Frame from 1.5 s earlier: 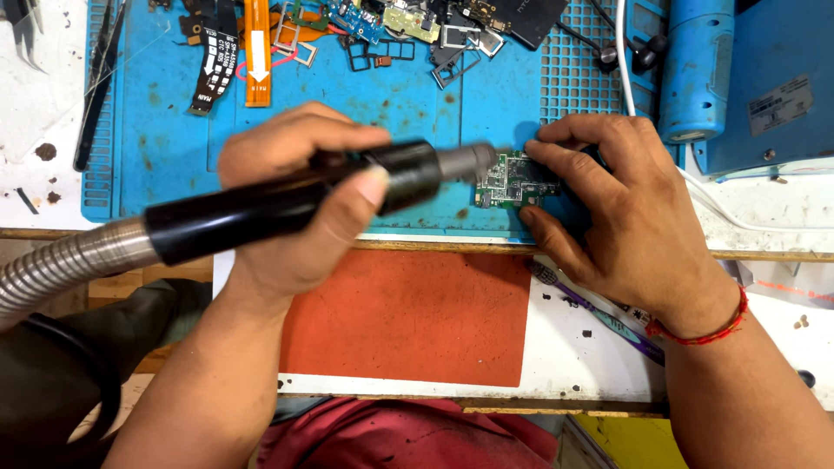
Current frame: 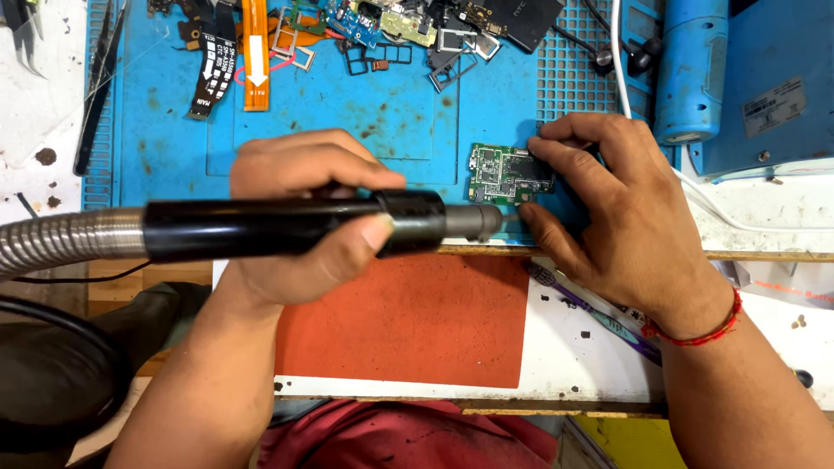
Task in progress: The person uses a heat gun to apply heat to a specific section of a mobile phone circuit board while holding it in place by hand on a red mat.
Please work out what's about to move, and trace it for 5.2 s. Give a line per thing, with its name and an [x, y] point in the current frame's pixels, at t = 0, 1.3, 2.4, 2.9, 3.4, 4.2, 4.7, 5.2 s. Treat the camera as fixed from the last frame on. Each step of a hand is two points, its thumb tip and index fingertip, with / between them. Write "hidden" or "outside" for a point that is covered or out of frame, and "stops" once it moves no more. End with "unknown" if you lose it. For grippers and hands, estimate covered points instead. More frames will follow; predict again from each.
black hot air gun with hose: [313, 225] [290, 193] [283, 197] [288, 197] [291, 195] [293, 206] [311, 204] [309, 188]
left hand: [383, 214]/[382, 170] [364, 185]/[367, 155] [349, 175]/[357, 154] [360, 178]/[364, 153] [359, 185]/[363, 159] [356, 181]/[359, 159] [364, 191]/[370, 160] [351, 171]/[369, 150]
right hand: [531, 210]/[538, 145] [547, 192]/[537, 143] [544, 194]/[535, 144] [542, 193]/[532, 145] [544, 190]/[534, 141] [543, 191]/[532, 142] [542, 191]/[533, 140] [552, 201]/[549, 149]

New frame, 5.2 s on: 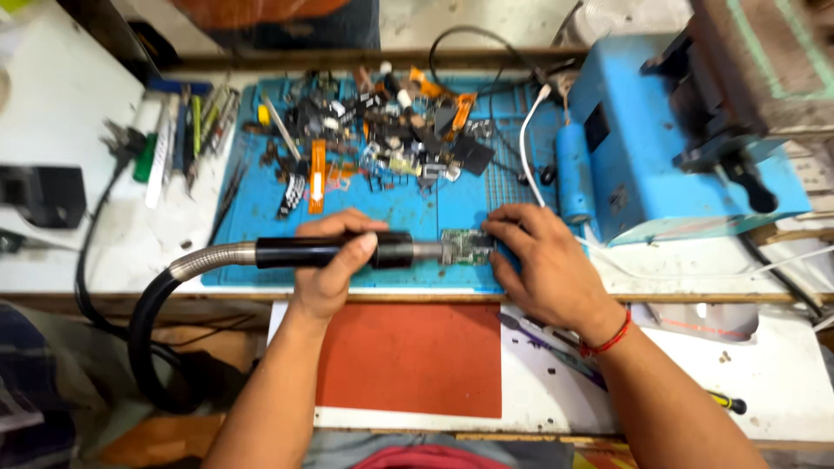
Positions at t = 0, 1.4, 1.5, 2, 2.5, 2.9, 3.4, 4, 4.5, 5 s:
black hot air gun with hose: [344, 250] [347, 254] [346, 255] [353, 245] [359, 258] [349, 253] [354, 262] [353, 261] [356, 260] [365, 253]
left hand: [370, 239]/[380, 230] [368, 242]/[379, 235] [364, 242]/[377, 234] [371, 235]/[377, 224] [381, 251]/[387, 238] [374, 245]/[379, 233] [376, 252]/[382, 242] [379, 252]/[383, 236] [381, 249]/[383, 239] [394, 254]/[395, 229]

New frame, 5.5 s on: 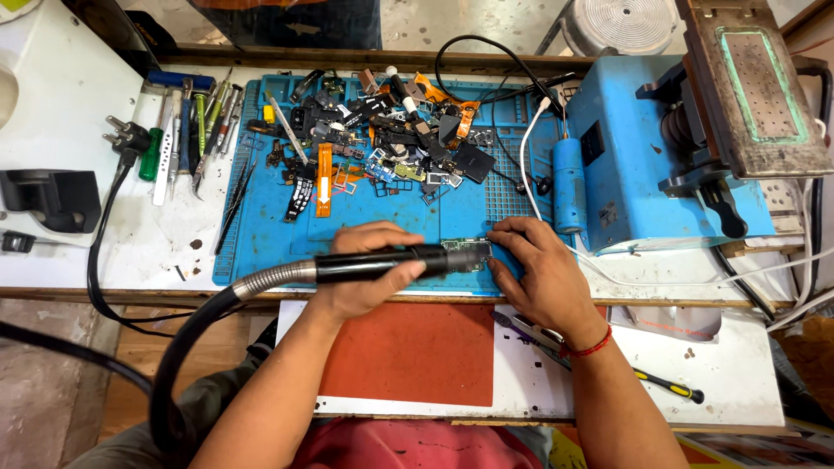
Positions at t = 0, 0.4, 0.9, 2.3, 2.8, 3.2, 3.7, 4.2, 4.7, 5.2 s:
black hot air gun with hose: [394, 263] [378, 246] [377, 250] [382, 259] [389, 262] [381, 246] [390, 263] [391, 246] stops
left hand: [417, 264]/[417, 240] [405, 245]/[402, 228] [404, 250]/[404, 231] [406, 256]/[408, 237] [412, 259]/[411, 239] [400, 243]/[401, 227] [412, 261]/[413, 247] [408, 249]/[410, 229] [401, 246]/[407, 229] [410, 249]/[411, 238]

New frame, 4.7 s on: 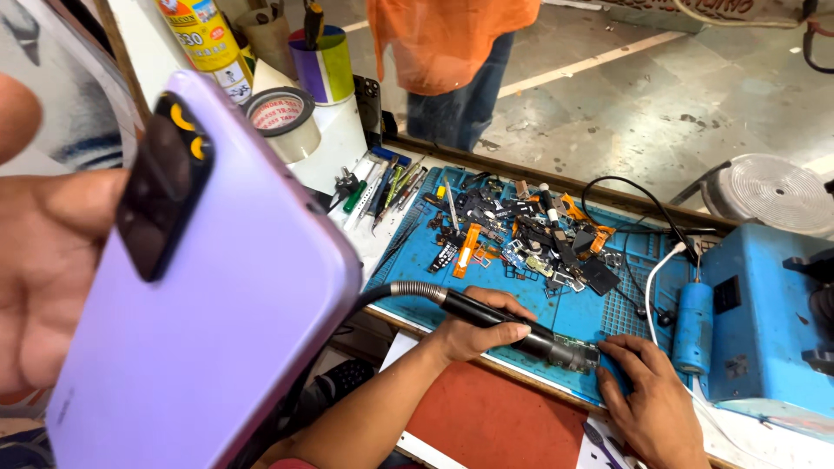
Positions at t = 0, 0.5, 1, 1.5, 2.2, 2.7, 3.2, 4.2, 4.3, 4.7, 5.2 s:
black hot air gun with hose: [511, 330] [509, 331] [497, 331] [499, 326] [496, 330] [497, 329] [494, 321] [489, 322] [486, 324] [496, 324] [501, 330]

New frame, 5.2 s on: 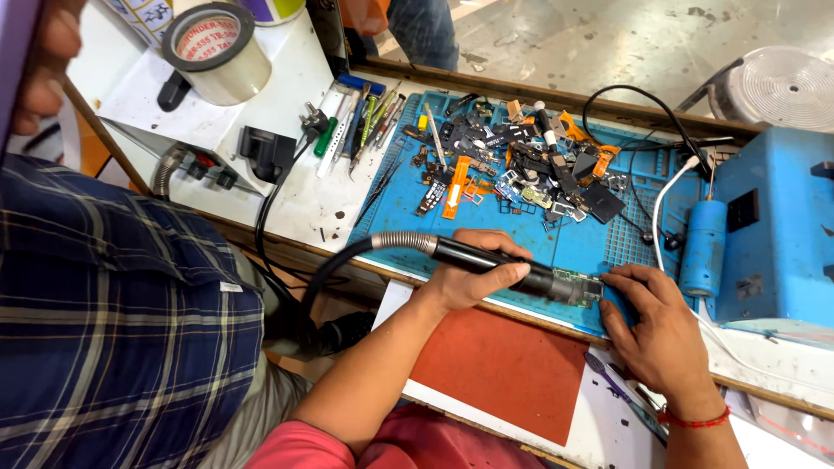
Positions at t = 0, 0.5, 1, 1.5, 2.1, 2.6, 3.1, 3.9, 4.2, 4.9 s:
black hot air gun with hose: [503, 268] [489, 258] [485, 262] [490, 266] [483, 261] [478, 260] [490, 265] [486, 257] [490, 256] [498, 277]
left hand: [522, 270]/[525, 261] [513, 259]/[517, 251] [507, 262]/[514, 254] [514, 268]/[517, 262] [508, 265]/[512, 257] [501, 263]/[508, 257] [513, 266]/[515, 256] [509, 260]/[514, 252] [515, 261]/[517, 247] [523, 280]/[526, 266]

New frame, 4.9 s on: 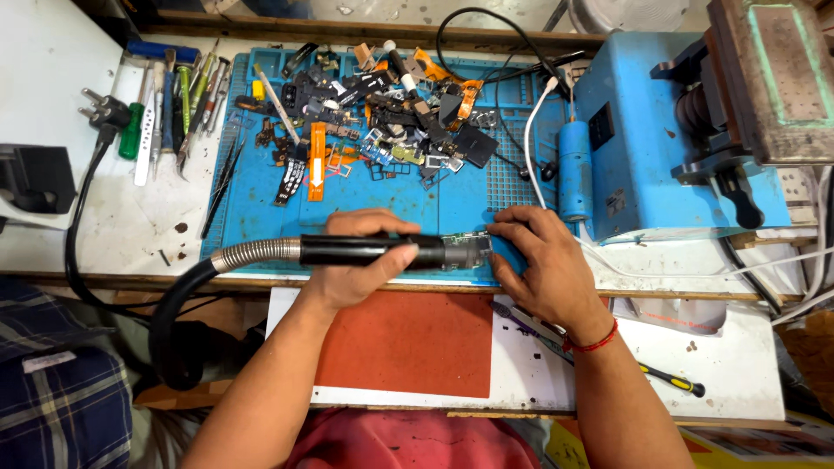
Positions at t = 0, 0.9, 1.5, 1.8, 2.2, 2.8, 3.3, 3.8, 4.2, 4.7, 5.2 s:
black hot air gun with hose: [384, 251] [374, 242] [373, 250] [375, 243] [368, 235] [362, 263] [365, 266] [356, 257] [371, 249] [362, 249] [360, 249]
left hand: [410, 248]/[411, 231] [405, 244]/[405, 227] [399, 243]/[402, 228] [402, 241]/[404, 226] [397, 233]/[398, 215] [387, 258]/[388, 239] [390, 265]/[396, 245] [381, 253]/[387, 238] [396, 248]/[397, 232] [390, 248]/[390, 230] [390, 249]/[389, 230]
right hand: [496, 257]/[493, 226] [494, 258]/[497, 228] [496, 256]/[500, 228] [496, 261]/[490, 228] [496, 260]/[491, 231] [502, 265]/[494, 235] [490, 266]/[490, 229] [494, 271]/[495, 234] [499, 275]/[499, 238] [495, 271]/[498, 232] [492, 271]/[493, 233]

